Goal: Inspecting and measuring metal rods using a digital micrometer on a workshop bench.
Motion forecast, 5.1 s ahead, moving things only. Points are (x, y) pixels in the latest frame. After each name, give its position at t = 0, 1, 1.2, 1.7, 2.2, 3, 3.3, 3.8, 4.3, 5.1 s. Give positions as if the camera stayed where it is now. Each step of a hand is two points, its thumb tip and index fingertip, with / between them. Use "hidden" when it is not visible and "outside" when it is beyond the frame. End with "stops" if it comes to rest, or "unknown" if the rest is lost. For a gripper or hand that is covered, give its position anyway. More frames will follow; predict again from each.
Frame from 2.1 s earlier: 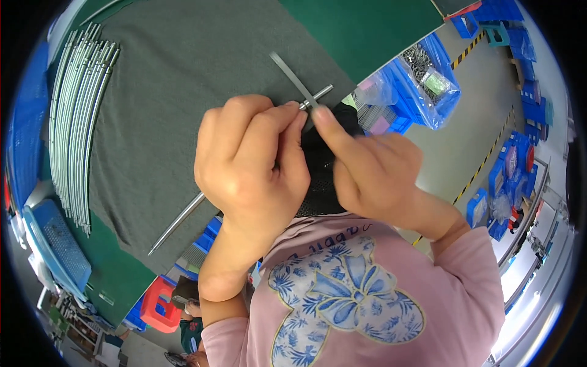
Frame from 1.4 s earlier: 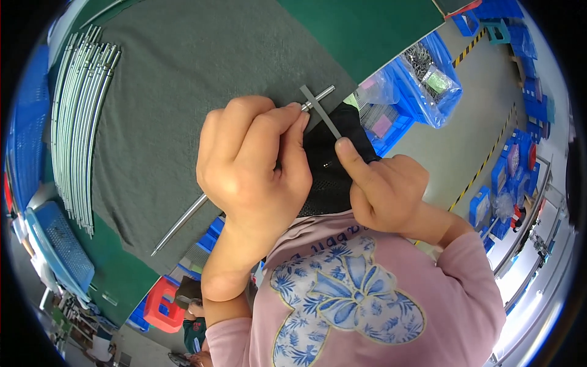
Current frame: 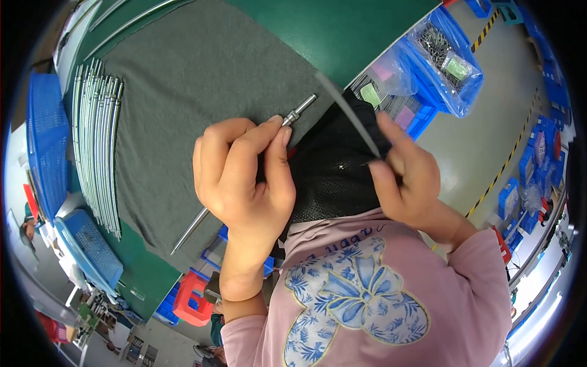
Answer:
flat metal hand file: (376, 151) (381, 74) (329, 78) (330, 113) (313, 112) (317, 107) (312, 103) (312, 105) (338, 133) (337, 134)
steel rod with stepped end: (238, 172) (236, 178) (232, 175) (229, 163) stops
left hand: (280, 130)/(276, 126) (283, 127)/(278, 120) (277, 128)/(275, 118) (272, 121)/(270, 108) (273, 120)/(272, 108) stops
right hand: (369, 159)/(374, 117) (350, 100)/(362, 88) (330, 100)/(330, 89) (349, 138)/(326, 118) (342, 139)/(310, 119) (346, 147)/(318, 126) (344, 149)/(315, 125) (349, 142)/(314, 124) (360, 154)/(325, 136) (359, 153)/(327, 139)

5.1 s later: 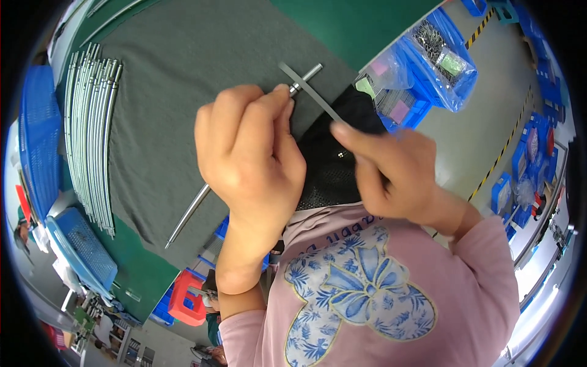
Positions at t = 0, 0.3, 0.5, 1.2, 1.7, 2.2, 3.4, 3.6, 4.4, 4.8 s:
flat metal hand file: (340, 123) (316, 97) (333, 119) (316, 104) (377, 74) (269, 23) stops
steel rod with stepped end: (238, 151) (242, 148) (238, 150) (238, 151) (238, 150) (237, 152) (205, 193) (206, 185) (107, 198) (103, 199)
left hand: (282, 106)/(284, 96) (278, 104)/(281, 93) (279, 108)/(283, 97) (279, 108)/(280, 97) (280, 109)/(281, 98) (278, 107)/(280, 99) (272, 132)/(259, 116) (319, 199)/(303, 170) (114, 142)/(130, 123) (104, 153)/(115, 134)
right hand: (365, 141)/(336, 125) (345, 127)/(322, 111) (347, 132)/(324, 115) (348, 131)/(325, 117) (388, 109)/(375, 80) (340, 105)/(349, 95) (326, 95)/(327, 78) (323, 87)/(343, 111) outside outside

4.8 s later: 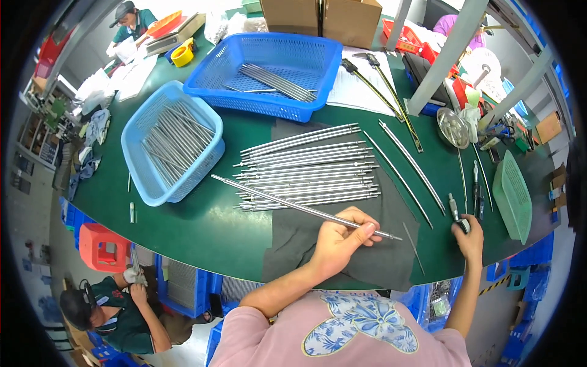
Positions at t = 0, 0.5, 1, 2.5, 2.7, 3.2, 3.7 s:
steel rod with stepped end: (310, 210) (355, 218) (368, 235) (367, 237) stops
digital micrometer: (460, 218) (460, 238) (461, 252) (460, 257) stops
left hand: (370, 225)/(375, 225) (377, 224)/(386, 219) (388, 242)/(393, 239) (384, 248)/(388, 244) (381, 244)/(384, 242) stops
right hand: (460, 224)/(462, 222) (474, 232)/(451, 218) (468, 217)/(435, 232) (464, 218)/(426, 240) (464, 218)/(424, 242) (461, 220)/(429, 241) (464, 220)/(423, 241)

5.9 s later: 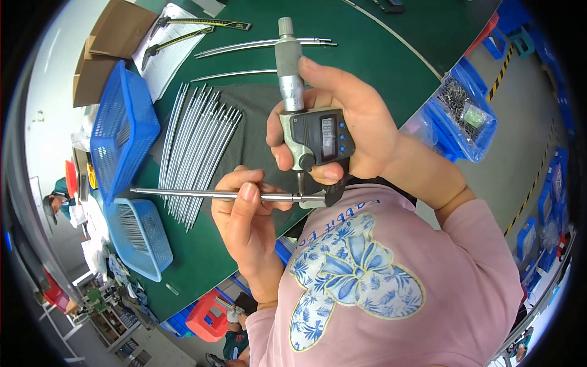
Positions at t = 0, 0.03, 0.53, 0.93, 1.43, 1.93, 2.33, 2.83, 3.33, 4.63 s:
steel rod with stepped end: (225, 195) (224, 193) (212, 169) (251, 175) (225, 204) (226, 207) (225, 207) (223, 208) (224, 207) (228, 211)
digital micrometer: (309, 128) (308, 128) (287, 61) (294, 50) (312, 118) (313, 124) (306, 129) (309, 131) (310, 135) (308, 142)
left hand: (245, 188)/(255, 171) (243, 188)/(254, 171) (240, 242)/(261, 213) (237, 266)/(272, 232) (233, 194)/(240, 171) (238, 200)/(261, 190) unknown
right hand: (309, 53)/(273, 139) (307, 54)/(271, 140) (266, 65)/(267, 66) (269, 64)/(269, 52) (288, 121)/(287, 112) (311, 48)/(275, 130) (301, 61)/(273, 139) (305, 61)/(274, 141) (303, 59)/(279, 147) (301, 67)/(272, 156)

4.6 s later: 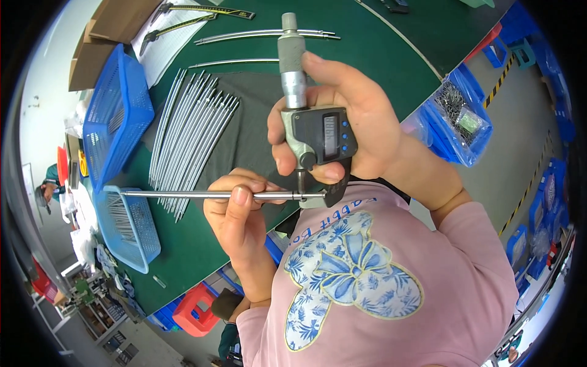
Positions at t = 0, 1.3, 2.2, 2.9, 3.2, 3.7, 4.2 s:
steel rod with stepped end: (223, 195) (110, 131) hidden hidden hidden hidden hidden
digital micrometer: (312, 125) (360, 96) (408, 86) (378, 88) (358, 103) (348, 109) (349, 110)
steel rod with stepped end: (257, 61) (257, 61) (261, 56) (203, 148) (229, 174) (235, 178) (238, 178)
left hand: (238, 191)/(257, 186) (113, 117)/(123, 120) (237, 67)/(240, 61) (186, 144)/(189, 137) (211, 172)/(211, 163) (216, 184)/(208, 168) (221, 189)/(212, 168)
right hand: (311, 49)/(273, 137) (372, 46)/(330, 88) (402, 79)/(385, 76) (401, 34)/(344, 78) (370, 45)/(325, 93) (354, 53)/(312, 110) (356, 49)/(313, 113)

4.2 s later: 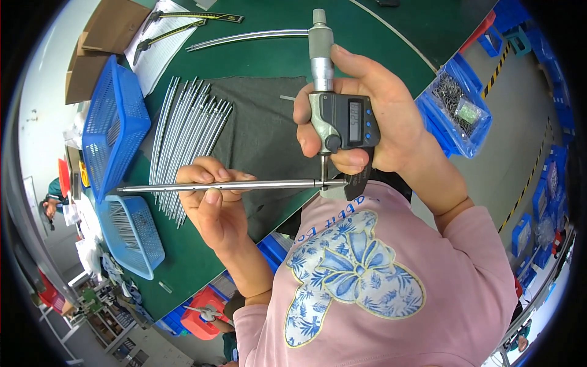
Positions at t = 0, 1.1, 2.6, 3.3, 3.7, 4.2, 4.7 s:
digital micrometer: (338, 110) (335, 118) (331, 124) (333, 124) (330, 126) (335, 130) (329, 128)
steel rod with stepped end: (229, 186) (237, 188) (237, 192) (240, 192) (239, 195) (236, 197) (236, 198)
right hand: (341, 47)/(301, 116) (339, 48)/(295, 122) (333, 51)/(289, 130) (338, 48)/(293, 132) (334, 56)/(289, 134) (335, 61)/(300, 136) (334, 53)/(289, 136)

